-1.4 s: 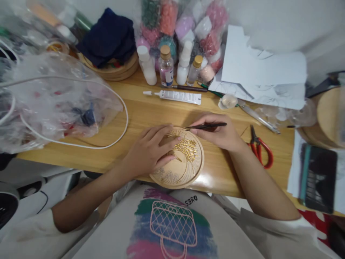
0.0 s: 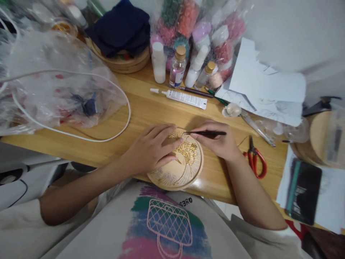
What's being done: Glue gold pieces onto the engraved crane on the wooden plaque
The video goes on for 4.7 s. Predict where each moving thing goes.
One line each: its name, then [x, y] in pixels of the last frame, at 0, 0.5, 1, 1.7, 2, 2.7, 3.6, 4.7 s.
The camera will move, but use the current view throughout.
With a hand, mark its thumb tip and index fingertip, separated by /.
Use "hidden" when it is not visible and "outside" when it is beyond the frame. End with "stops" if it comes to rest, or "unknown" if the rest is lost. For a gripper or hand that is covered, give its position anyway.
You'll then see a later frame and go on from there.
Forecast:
black tweezers: [206, 133] [205, 139] [202, 142] [201, 142] [201, 143] [200, 142] [211, 131] [204, 134]
right hand: [190, 136]/[191, 134] [190, 135]/[191, 139] [188, 138]/[188, 141] [187, 138]/[187, 141] [188, 138]/[188, 141] [187, 138]/[187, 141] [195, 127]/[195, 130] [190, 134]/[190, 136]

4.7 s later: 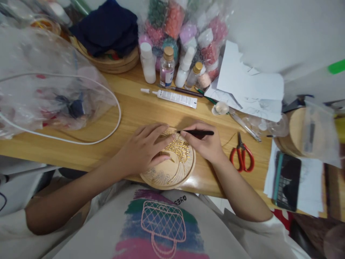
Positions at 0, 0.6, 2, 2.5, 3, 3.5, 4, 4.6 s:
right hand: [181, 133]/[181, 135] [182, 131]/[182, 133] [183, 130]/[184, 133] [182, 133]/[182, 136] [181, 138]/[183, 140] stops

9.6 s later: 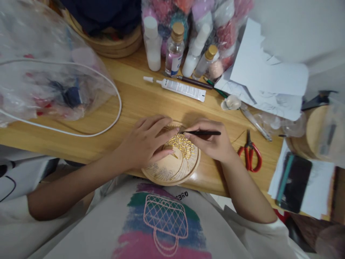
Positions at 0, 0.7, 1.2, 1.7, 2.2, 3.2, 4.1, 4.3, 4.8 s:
black tweezers: [201, 132] [199, 133] [198, 133] [198, 132] [199, 133] [199, 133] [213, 121] [218, 118] [233, 118]
left hand: [172, 148]/[178, 130] [172, 149]/[177, 130] [171, 147]/[176, 130] [169, 146]/[176, 130] [171, 147]/[177, 130] [171, 148]/[176, 131] [171, 144]/[175, 126] [172, 139]/[178, 123] [179, 144]/[185, 124]
right hand: [184, 134]/[184, 136] [184, 135]/[184, 137] [183, 134]/[184, 137] [183, 134]/[184, 136] [184, 134]/[184, 137] [184, 134]/[185, 137] [196, 119]/[197, 121] [201, 114]/[201, 117] [214, 111]/[214, 113]

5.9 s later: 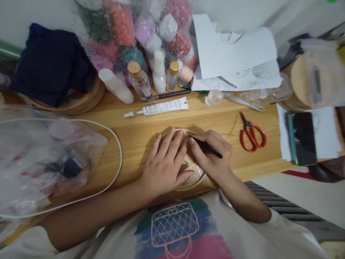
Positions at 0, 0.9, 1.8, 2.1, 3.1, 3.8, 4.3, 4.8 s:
black tweezers: [205, 145] [204, 147] [203, 148] [204, 147] [214, 142] [214, 142] [209, 144] [208, 144]
left hand: [195, 170]/[187, 141] [193, 169]/[187, 141] [193, 168]/[187, 141] [195, 168]/[186, 141] [194, 172]/[186, 144] [191, 164]/[187, 137] [191, 164]/[186, 137] [195, 168]/[186, 139]
right hand: [192, 140]/[193, 143] [192, 142]/[190, 143] [192, 143]/[190, 143] [192, 142]/[191, 143] [198, 137]/[198, 140] [198, 136]/[198, 139] [195, 139]/[194, 141] [194, 139]/[193, 141]

